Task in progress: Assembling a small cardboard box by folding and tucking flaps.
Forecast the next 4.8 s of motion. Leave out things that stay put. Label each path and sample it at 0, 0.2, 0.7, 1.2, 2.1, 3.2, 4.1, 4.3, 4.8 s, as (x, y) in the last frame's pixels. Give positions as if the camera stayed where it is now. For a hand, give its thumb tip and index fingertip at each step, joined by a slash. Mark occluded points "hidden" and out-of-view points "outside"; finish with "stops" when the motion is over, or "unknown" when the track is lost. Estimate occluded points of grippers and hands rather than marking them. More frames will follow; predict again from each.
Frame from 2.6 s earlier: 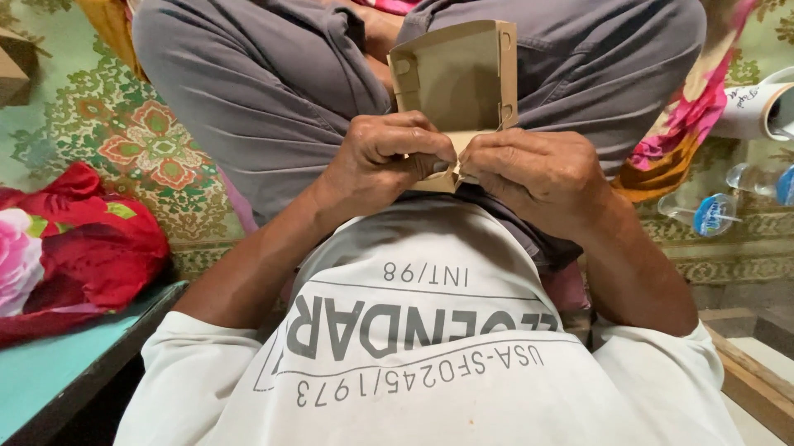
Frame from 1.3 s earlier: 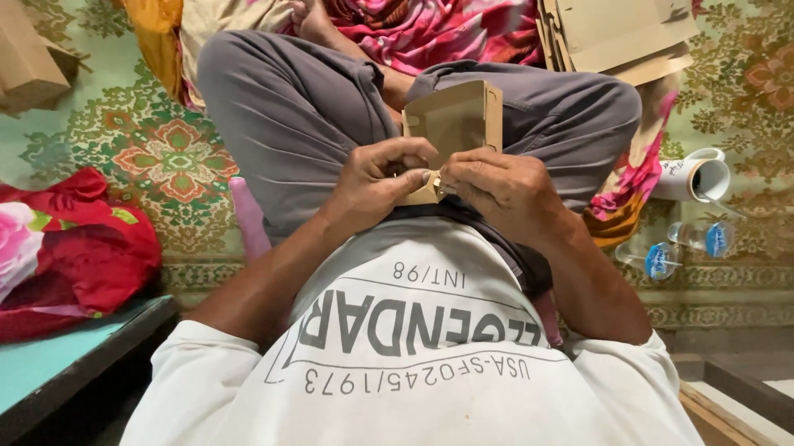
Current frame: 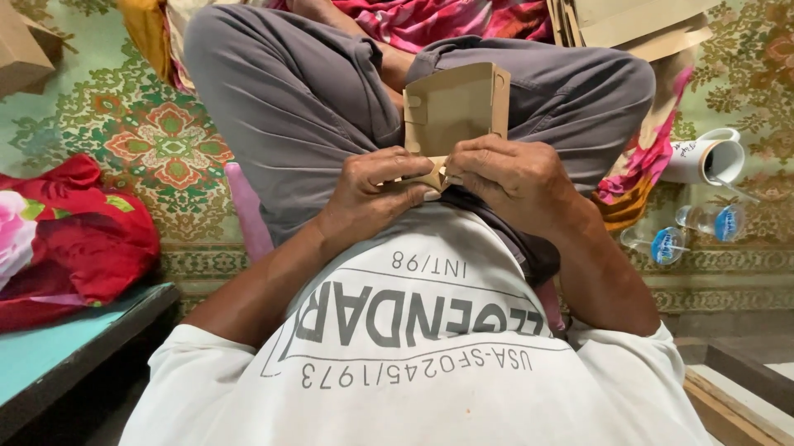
small brown cardboard box with open flaps: (454, 124) (456, 123) (457, 127) (458, 128) (461, 82) (480, 24) (445, 20) (420, 39) (413, 39)
left hand: (431, 191)/(438, 168) (431, 190)/(440, 164) (434, 189)/(440, 162) (433, 190)/(437, 166) (460, 139)/(465, 98) (472, 118)/(472, 86) (460, 121)/(454, 96) (436, 105)/(447, 108) (432, 116)/(436, 121)
right hand: (458, 171)/(451, 167) (460, 171)/(451, 167) (459, 171)/(451, 166) (458, 167)/(448, 164) (488, 118)/(478, 107) (488, 94)/(479, 87) (473, 95)/(471, 102) (469, 99)/(468, 106) (468, 99)/(467, 106)

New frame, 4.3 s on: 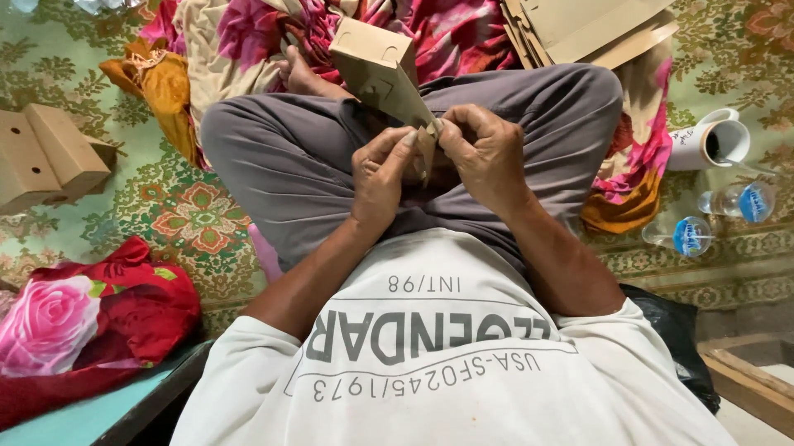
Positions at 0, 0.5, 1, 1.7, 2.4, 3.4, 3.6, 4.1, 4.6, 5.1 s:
left hand: (415, 135)/(426, 137) (417, 145)/(422, 150) (413, 139)/(421, 143) (405, 138)/(411, 140) (411, 142)/(414, 142) stops
right hand: (441, 125)/(441, 131) (440, 125)/(441, 131) (435, 128)/(436, 134) (435, 126)/(436, 131) (432, 127)/(433, 132) (428, 139)/(429, 136) (426, 145)/(427, 137) (427, 140)/(426, 141) (432, 135)/(434, 130) (426, 136)/(428, 130)

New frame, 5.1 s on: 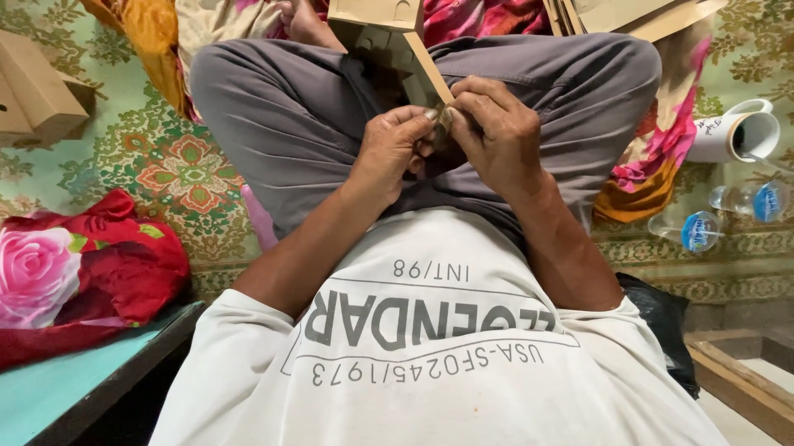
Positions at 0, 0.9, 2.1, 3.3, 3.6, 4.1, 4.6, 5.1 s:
left hand: (432, 119)/(434, 121) (429, 121)/(429, 125) (432, 126)/(431, 127) (431, 130)/(433, 134) stops
right hand: (450, 110)/(453, 104) (451, 116)/(444, 113) (458, 109)/(453, 108) (458, 118)/(455, 118) (455, 122)/(452, 122) (455, 130)/(449, 130) stops

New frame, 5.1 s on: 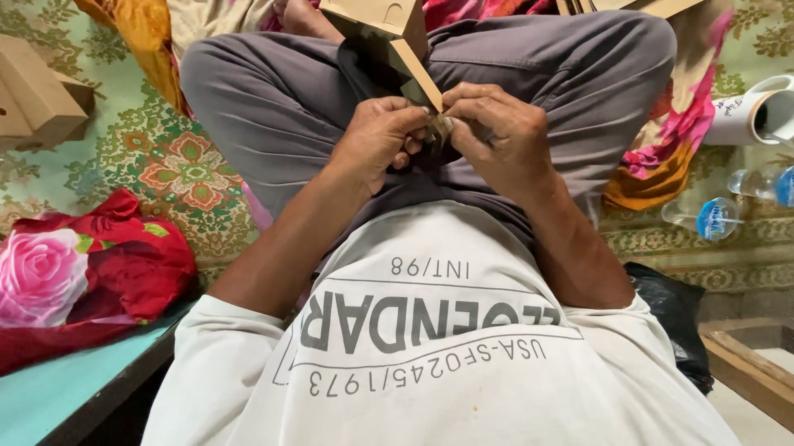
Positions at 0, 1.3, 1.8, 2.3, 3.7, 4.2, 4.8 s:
small brown cardboard box with open flaps: (387, 50) (393, 53) (393, 54) (391, 55) (389, 57) (397, 47) (417, 34)
left hand: (434, 115)/(425, 125) (439, 150)/(439, 137) (430, 145)/(439, 130) (430, 142)/(432, 131) (422, 138)/(429, 139) (417, 121)/(423, 119) (427, 55)/(427, 24)
right hand: (452, 119)/(450, 119) (449, 124)/(445, 118) (448, 125)/(447, 120) (447, 126)/(448, 123) (446, 127)/(444, 121) (453, 120)/(448, 98) (529, 67)/(523, 47)

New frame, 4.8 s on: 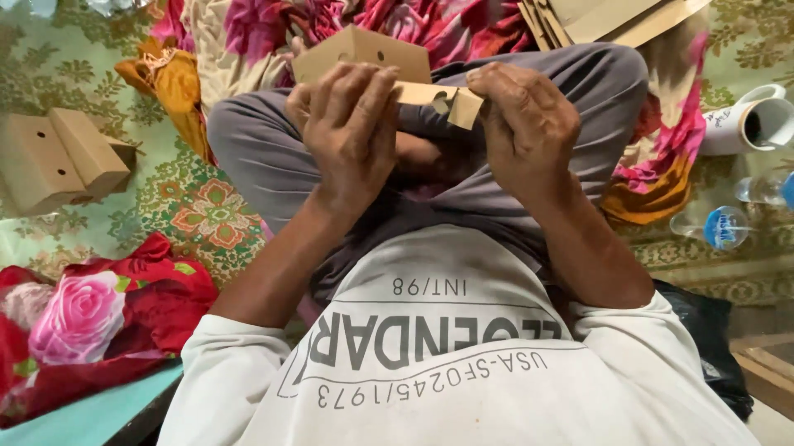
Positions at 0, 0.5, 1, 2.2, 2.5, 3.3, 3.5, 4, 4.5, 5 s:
small brown cardboard box with open flaps: (385, 77) (438, 114) (411, 101) (413, 106) (409, 107) (404, 108) (402, 107) (419, 108) (413, 113) (412, 113)
left hand: (398, 93)/(392, 67) (411, 105)/(410, 87) (426, 127)/(413, 103) (459, 155)/(466, 148) (464, 168)/(468, 164) (453, 167)/(459, 169) (450, 167)/(456, 167) (436, 139)/(446, 140) (432, 158)/(440, 158) (436, 153)/(445, 155)
right hand: (486, 94)/(474, 78) (484, 90)/(488, 77) (486, 100)/(492, 101) (487, 138)/(483, 124) (478, 137)/(477, 136) (480, 148)/(478, 147) (480, 150)/(477, 151) (485, 107)/(478, 102) (463, 128)/(463, 140) (469, 131)/(465, 134)

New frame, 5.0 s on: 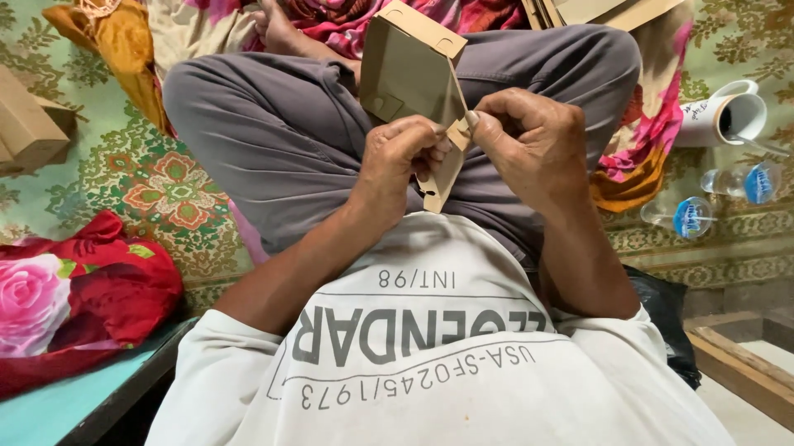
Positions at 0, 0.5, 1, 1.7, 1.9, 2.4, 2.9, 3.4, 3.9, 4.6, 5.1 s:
small brown cardboard box with open flaps: (417, 92) (418, 94) (421, 83) (431, 84) (428, 98) (433, 101) stops
left hand: (440, 137)/(448, 140) (445, 156)/(457, 159) (444, 120)/(456, 133) (447, 105)/(459, 120) (453, 132)/(461, 146) (452, 155)/(460, 162) (456, 154)/(459, 169) (459, 149)/(466, 163) (458, 152)/(466, 164) (459, 163)/(467, 170) (459, 146)/(461, 171)
right hand: (477, 116)/(473, 119) (480, 125)/(477, 128) (485, 102)/(484, 102) (494, 96)/(489, 97) (494, 121)/(488, 128) (496, 130)/(491, 134) (487, 132)/(486, 137) (487, 132)/(487, 140) (485, 136)/(488, 143) (488, 140)/(487, 136) (486, 139)/(484, 132)

